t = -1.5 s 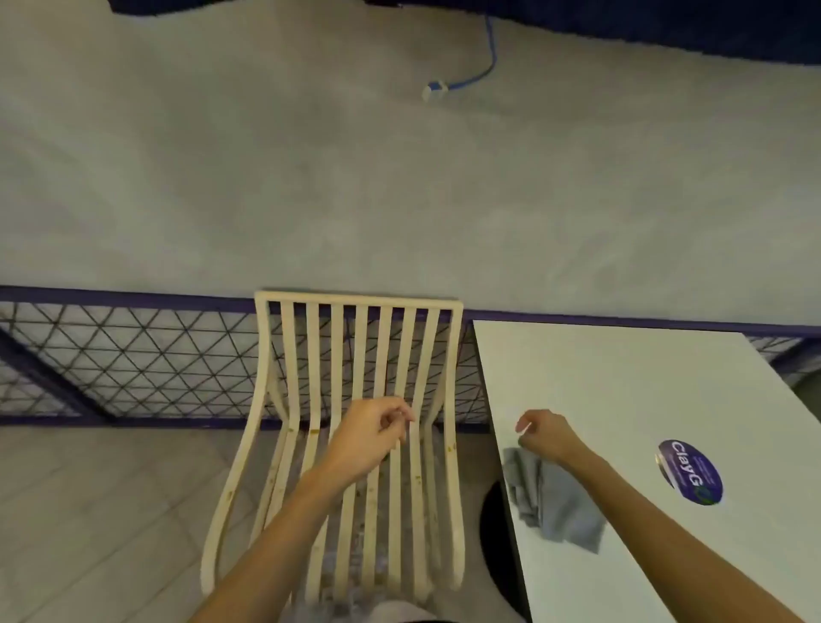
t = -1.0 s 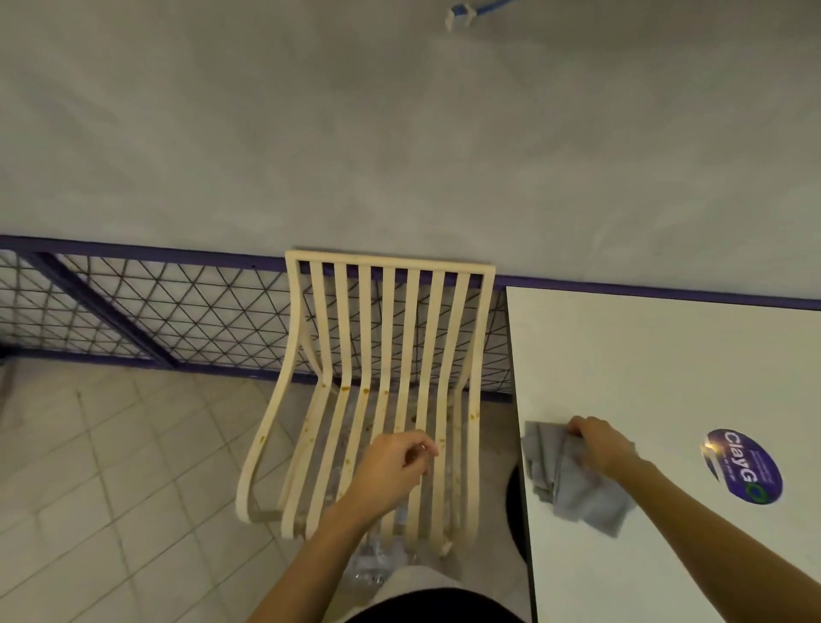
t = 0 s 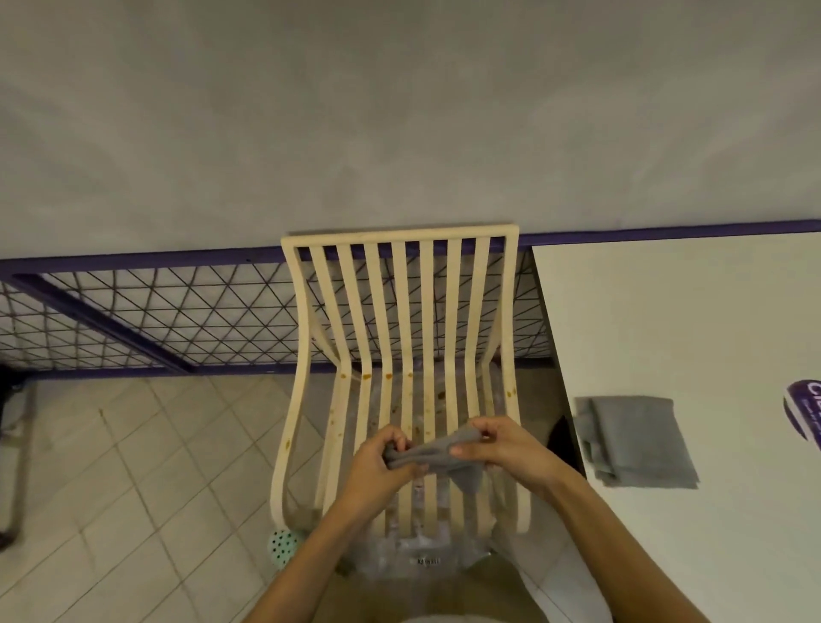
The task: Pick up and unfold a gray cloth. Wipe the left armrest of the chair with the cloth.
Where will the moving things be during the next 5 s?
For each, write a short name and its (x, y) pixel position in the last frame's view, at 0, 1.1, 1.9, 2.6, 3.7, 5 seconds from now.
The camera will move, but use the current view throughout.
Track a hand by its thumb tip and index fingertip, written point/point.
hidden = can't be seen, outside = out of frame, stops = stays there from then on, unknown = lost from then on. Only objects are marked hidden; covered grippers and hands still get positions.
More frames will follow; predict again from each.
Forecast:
gray cloth: (443, 456) (355, 568) (335, 497) (270, 488) (278, 465) (275, 486)
left hand: (422, 470)/(405, 462) (375, 536)/(369, 498) (309, 501)/(302, 485) (288, 483)/(292, 484) (296, 477)/(293, 477) (254, 483)/(265, 469)
right hand: (452, 451)/(457, 451) (389, 527)/(378, 534) (354, 475)/(351, 474) (272, 504)/(272, 465) (295, 476)/(284, 452) (285, 503)/(275, 480)

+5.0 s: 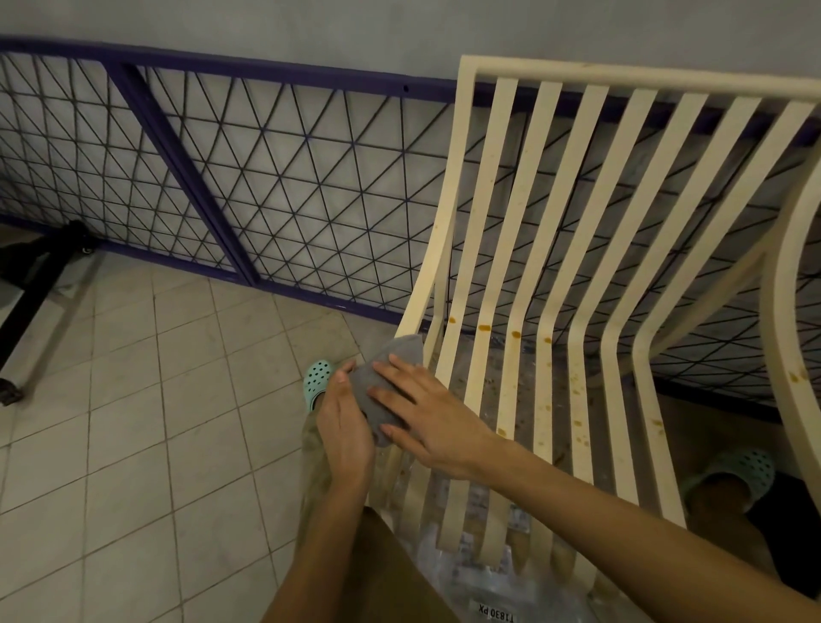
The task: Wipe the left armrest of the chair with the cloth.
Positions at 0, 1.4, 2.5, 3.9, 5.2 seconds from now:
gray cloth: (384, 380) (397, 337) (390, 325) (388, 351) (431, 240)
left hand: (339, 375)/(356, 364) (368, 372)/(387, 376) (369, 354)/(385, 346) (370, 359)/(365, 347) (405, 285)/(390, 266)
right hand: (381, 423)/(370, 384) (395, 342)/(417, 308) (392, 357)/(383, 331) (387, 389)/(371, 360) (424, 269)/(424, 244)

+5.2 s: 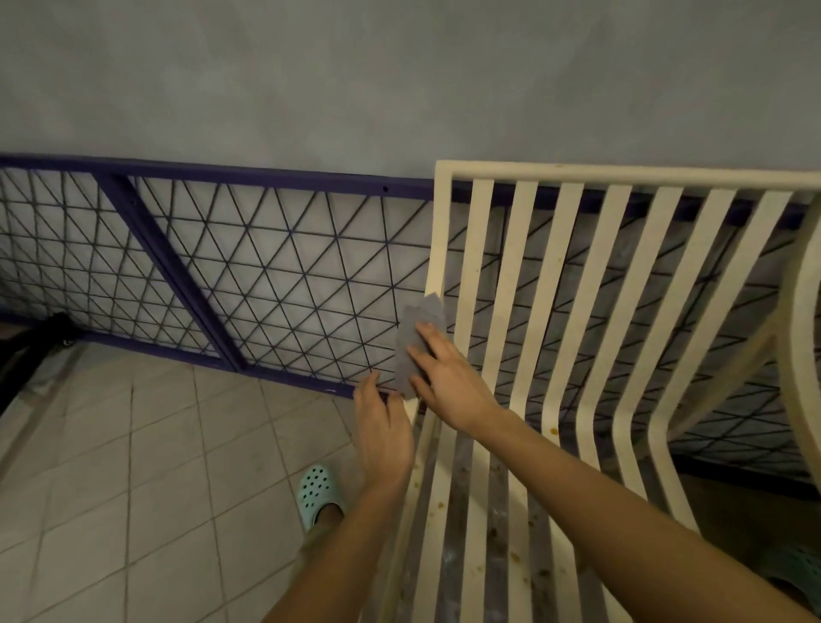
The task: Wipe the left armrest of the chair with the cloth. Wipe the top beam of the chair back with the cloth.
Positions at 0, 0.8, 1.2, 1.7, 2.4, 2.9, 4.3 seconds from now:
gray cloth: (417, 338) (414, 342) (419, 338) (420, 324) (419, 299) (430, 229) (479, 142)
left hand: (390, 391)/(374, 369) (400, 388)/(394, 380) (399, 393)/(400, 387) (405, 392)/(409, 388) (425, 382)/(406, 343) (443, 281)/(430, 276) (474, 158)/(475, 156)
right hand: (411, 371)/(410, 341) (408, 381)/(401, 352) (422, 367)/(407, 344) (412, 361)/(403, 335) (443, 326)/(411, 304) (455, 258)/(423, 237) (486, 135)/(492, 163)

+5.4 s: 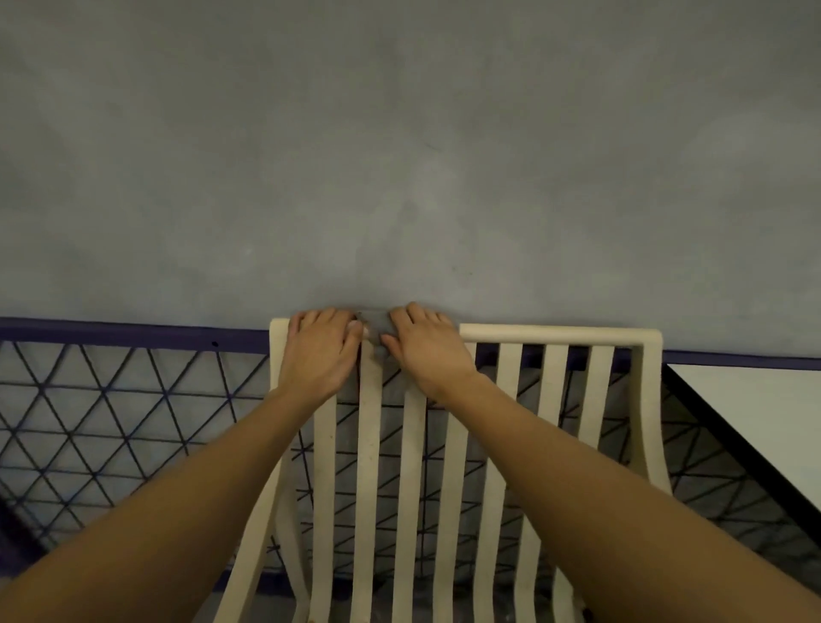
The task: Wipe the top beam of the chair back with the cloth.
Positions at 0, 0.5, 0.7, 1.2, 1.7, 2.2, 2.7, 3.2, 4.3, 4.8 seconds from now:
gray cloth: (378, 325) (488, 346) (520, 345) (432, 325) (418, 335) (527, 337) (605, 336) (502, 330) (501, 331) (623, 341)
left hand: (354, 319)/(357, 331) (368, 360)/(354, 316) (368, 367)/(355, 310) (367, 358)/(350, 304) (364, 350)/(352, 304) (363, 347)/(349, 305) (365, 346)/(351, 306) (364, 347)/(351, 306) (364, 337)/(346, 311) (368, 341)/(338, 318)
right hand: (385, 330)/(394, 317) (491, 347)/(495, 337) (507, 363)/(519, 324) (401, 361)/(426, 308) (412, 378)/(418, 318) (508, 376)/(527, 318) (580, 332)/(604, 332) (476, 325)/(500, 333) (513, 339)/(505, 309) (635, 359)/(642, 320)

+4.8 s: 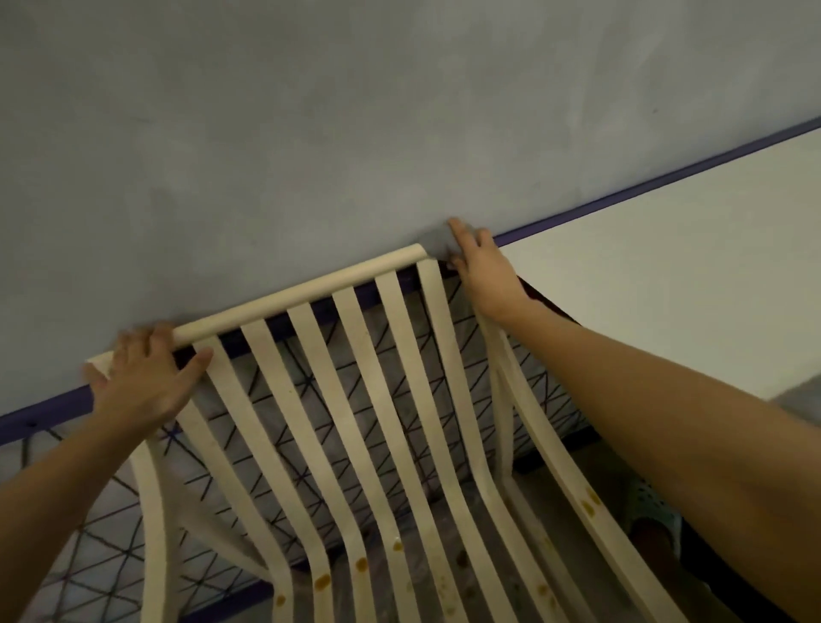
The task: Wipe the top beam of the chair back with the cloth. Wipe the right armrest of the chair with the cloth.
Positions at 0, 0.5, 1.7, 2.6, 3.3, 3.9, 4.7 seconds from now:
gray cloth: (443, 244) (482, 302) (473, 263) (483, 307) (501, 348) (526, 408) (567, 477)
left hand: (202, 343)/(164, 332) (436, 269)/(412, 239) (442, 271)/(416, 234) (443, 272)/(416, 232) (442, 281)/(416, 236) (508, 437)/(502, 431) (607, 599)/(610, 571)
right hand: (457, 257)/(452, 218) (490, 351)/(495, 297) (474, 257)/(475, 269) (486, 301)/(478, 308) (497, 354)/(501, 351) (524, 406)/(530, 436) (573, 478)/(578, 484)

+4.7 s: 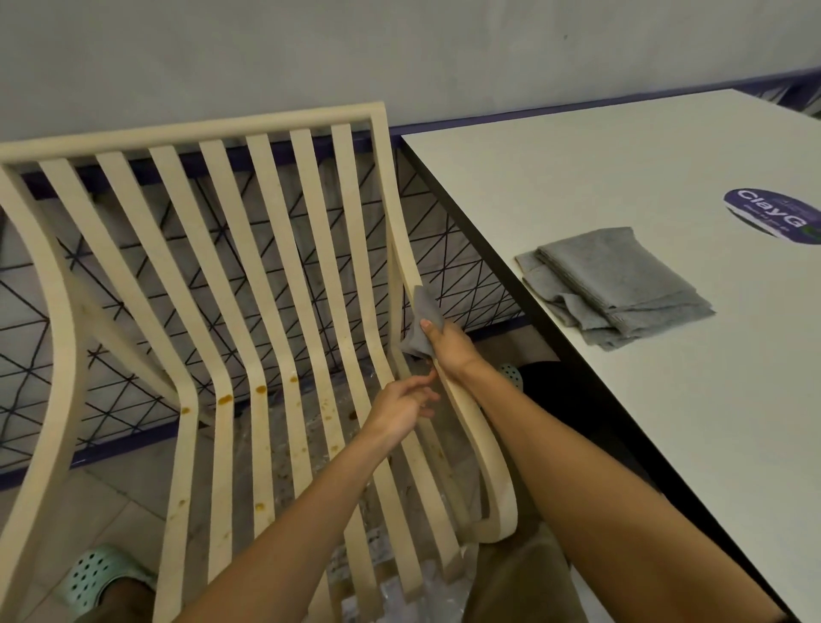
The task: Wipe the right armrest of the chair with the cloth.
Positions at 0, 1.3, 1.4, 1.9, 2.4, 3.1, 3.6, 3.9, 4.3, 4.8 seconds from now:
gray cloth: (422, 321) (435, 370) (428, 355) (404, 283) (410, 324) (422, 365) (404, 280) (409, 310) (440, 383) (434, 364)
left hand: (425, 388)/(434, 378) (420, 388)/(420, 371) (422, 391)/(419, 376) (473, 408)/(473, 404) (469, 415)/(470, 419) (477, 448)/(474, 429) (475, 445)/(470, 438) (475, 442)/(465, 432) (476, 450)/(478, 441) (486, 465)/(484, 458)
right hand: (424, 319)/(430, 330) (446, 401)/(456, 345) (433, 387)/(449, 330) (407, 319)/(425, 290) (417, 346)/(421, 299) (416, 369)/(445, 331) (399, 293)/(420, 288) (405, 316)/(420, 310) (439, 386)/(433, 398) (429, 366)/(430, 383)

